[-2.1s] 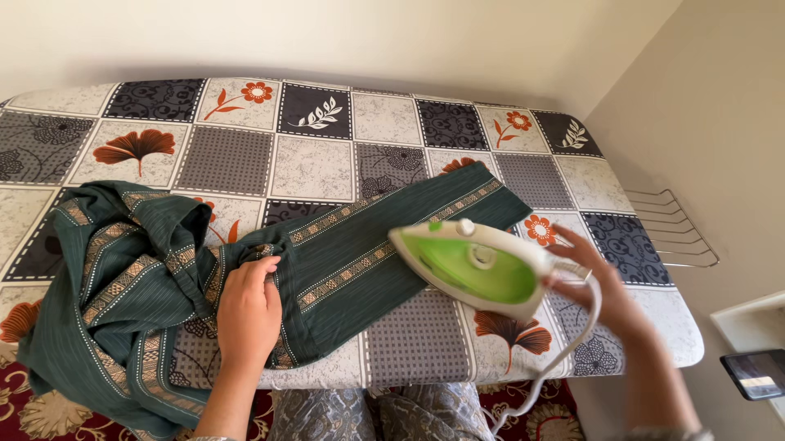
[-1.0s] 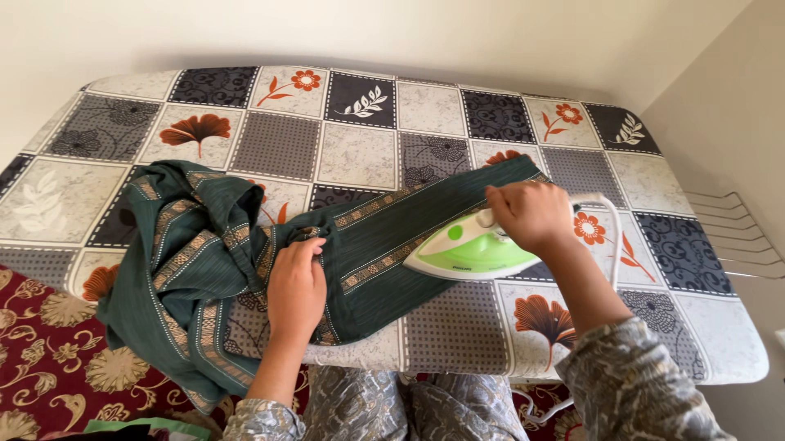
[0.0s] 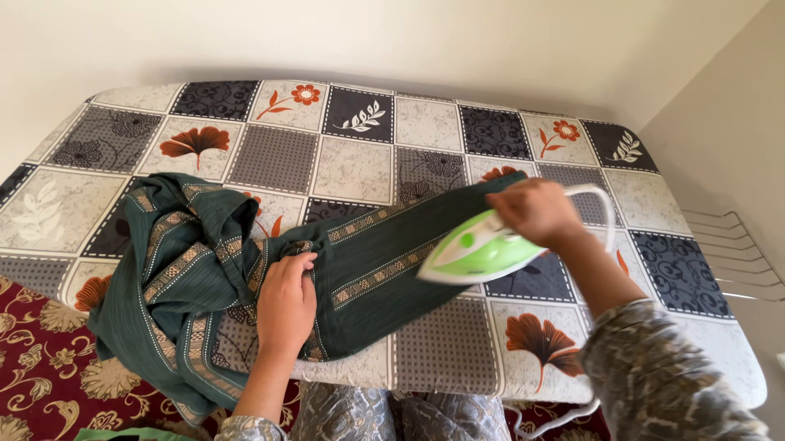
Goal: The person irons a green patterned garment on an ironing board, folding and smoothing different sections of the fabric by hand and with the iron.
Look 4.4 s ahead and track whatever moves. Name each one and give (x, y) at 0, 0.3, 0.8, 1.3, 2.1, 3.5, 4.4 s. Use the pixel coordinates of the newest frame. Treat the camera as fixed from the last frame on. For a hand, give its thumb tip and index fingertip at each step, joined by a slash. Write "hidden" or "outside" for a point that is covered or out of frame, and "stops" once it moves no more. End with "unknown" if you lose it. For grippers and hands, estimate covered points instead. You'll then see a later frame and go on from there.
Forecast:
green and white steam iron: (488, 245) (558, 224) (519, 225) (380, 290) (515, 213) (367, 232) (537, 194)
dark green garment with gold stripes: (255, 272) (253, 272) (249, 272) (235, 276) (236, 267) (219, 268) (230, 271)
left hand: (300, 278)/(313, 259) (302, 277)/(314, 258) (301, 277)/(313, 259) (275, 279)/(292, 253) (273, 276)/(276, 242) (268, 272)/(264, 236) (294, 272)/(298, 249)
right hand: (493, 204)/(504, 211) (572, 170)/(579, 199) (522, 179)/(537, 189) (371, 245)/(399, 257) (525, 171)/(536, 178) (363, 185)/(384, 199) (552, 148)/(563, 164)

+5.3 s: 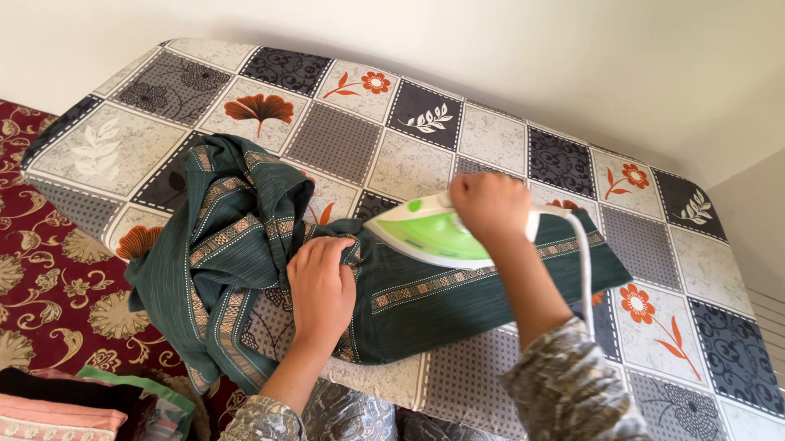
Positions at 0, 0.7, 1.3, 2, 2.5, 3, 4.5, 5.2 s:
green and white steam iron: (442, 232) (534, 230) (628, 251) (484, 265) (433, 306) (576, 254) outside outside
dark green garment with gold stripes: (280, 251) (286, 249) (289, 251) (286, 252) (288, 256) (288, 254) (288, 254) (333, 275)
left hand: (338, 268)/(353, 246) (339, 266)/(352, 248) (344, 266)/(354, 247) (343, 267)/(353, 248) (335, 266)/(354, 249) (335, 266)/(353, 249) (337, 267)/(348, 246) (307, 266)/(323, 251)
right hand: (456, 183)/(465, 197) (552, 178)/(556, 194) (656, 201)/(654, 229) (495, 221)/(501, 226) (441, 258)/(468, 277) (601, 214)/(607, 218) outside (432, 296)/(425, 292)

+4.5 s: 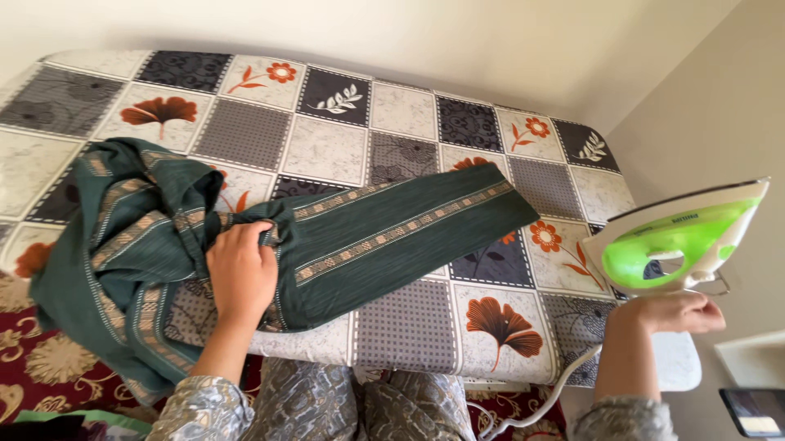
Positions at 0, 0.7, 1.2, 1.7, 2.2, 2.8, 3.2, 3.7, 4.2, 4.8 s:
dark green garment with gold stripes: (206, 243) (256, 255) (231, 256) (223, 262) (224, 259) (223, 257) (208, 256) (188, 282) (169, 276) (273, 207)
left hand: (261, 248)/(269, 226) (229, 251)/(241, 234) (187, 277)/(199, 252) (165, 312)/(112, 298) (180, 333)/(107, 333) (73, 338)/(35, 336) (12, 320)/(10, 305) outside outside (165, 132)/(169, 82)
right hand: (695, 305)/(697, 301) (358, 258)/(350, 255) (352, 263)/(342, 262) (351, 262)/(341, 261) (350, 263)/(339, 263) (321, 320)/(315, 273) (306, 289)/(307, 276) (189, 212)/(187, 212) (126, 187)/(177, 164) (414, 147)/(419, 138)

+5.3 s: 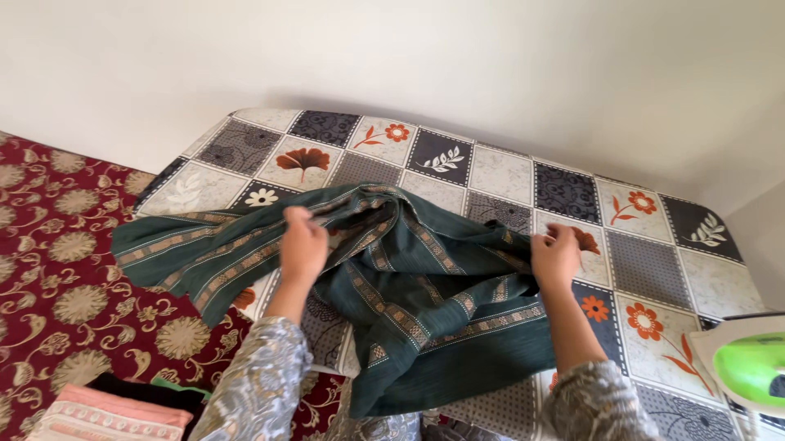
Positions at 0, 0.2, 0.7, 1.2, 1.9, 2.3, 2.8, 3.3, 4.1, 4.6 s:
dark green garment with gold stripes: (399, 269) (393, 270) (383, 275) (385, 267) (406, 276) (429, 275) (438, 278) (429, 268) (457, 257) (459, 245)
left hand: (318, 227)/(311, 215) (274, 239)/(237, 233) (270, 250)/(254, 241) (262, 245)/(259, 235) (297, 229)/(302, 194) (320, 279)/(331, 282) (381, 335)/(391, 321) (344, 270)/(343, 265) (369, 288)/(362, 280) (398, 312)/(417, 318)
right hand: (537, 235)/(548, 226) (488, 232)/(495, 208) (439, 251)/(448, 225) (383, 201)/(396, 175) (350, 187)/(352, 191) (413, 174)/(423, 151) (488, 234)/(503, 235) (519, 249)/(524, 225) (441, 304)/(437, 265) (414, 251)/(412, 247)

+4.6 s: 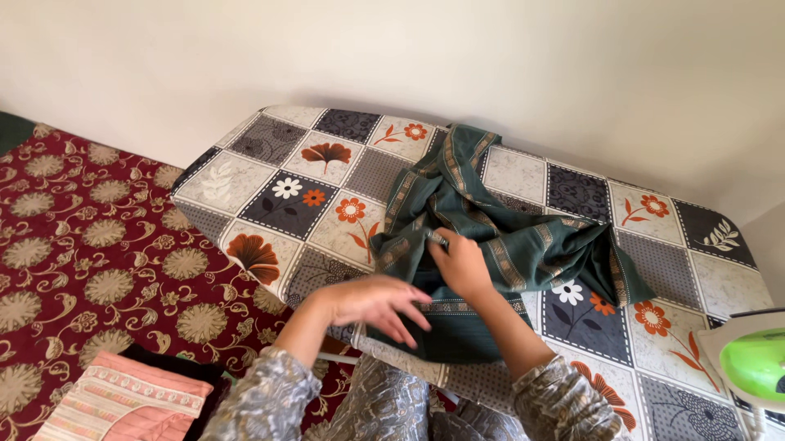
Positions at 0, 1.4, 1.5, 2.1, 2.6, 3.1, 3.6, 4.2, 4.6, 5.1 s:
dark green garment with gold stripes: (472, 239) (377, 228) (384, 229) (377, 228) (387, 224) (389, 223) (393, 227) (388, 230) (385, 233) (377, 223)
left hand: (413, 294)/(429, 303) (269, 227)/(271, 222) (298, 229)/(304, 224) (415, 254)/(425, 245) (472, 296)/(476, 291) (463, 280)/(460, 255) (462, 271)/(463, 267) (473, 310)/(481, 286) (451, 303)/(467, 273) (429, 244)/(439, 233)
right hand: (429, 243)/(427, 239) (408, 277)/(397, 264) (435, 276)/(427, 260) (557, 316)/(558, 300) (566, 324)/(567, 313) (568, 323)/(558, 317) (523, 319)/(504, 308) (532, 277)/(551, 266) (609, 284)/(618, 290) (564, 295)/(563, 297)

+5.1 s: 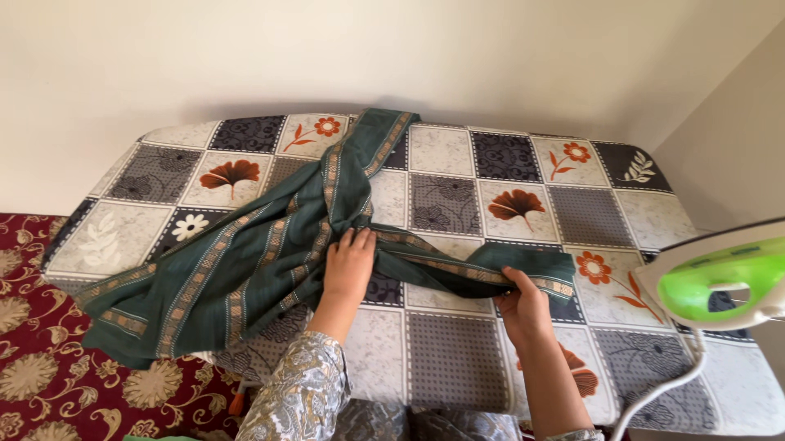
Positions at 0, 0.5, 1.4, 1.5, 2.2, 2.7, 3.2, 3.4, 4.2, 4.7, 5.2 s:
dark green garment with gold stripes: (300, 243) (276, 219) (304, 249) (307, 248) (310, 248) (310, 241) (293, 221) (278, 219) (300, 237) (305, 247) (306, 246)
left hand: (365, 249)/(373, 235) (267, 221)/(273, 207) (381, 292)/(389, 262) (387, 305)/(395, 279) (303, 287)/(300, 259) (349, 252)/(348, 225) (297, 220)/(286, 174) (253, 236)/(258, 187) (280, 293)/(291, 270) (290, 313)/(289, 283) (317, 310)/(316, 301)
right hand: (507, 269)/(507, 271) (434, 246)/(436, 246) (572, 270)/(627, 275) (574, 293)/(626, 289) (586, 304)/(617, 277) (579, 304)/(602, 277) (517, 277)/(539, 249) (493, 261)/(515, 231) (558, 254)/(549, 240) (562, 266)/(555, 248) (561, 265)/(555, 246)

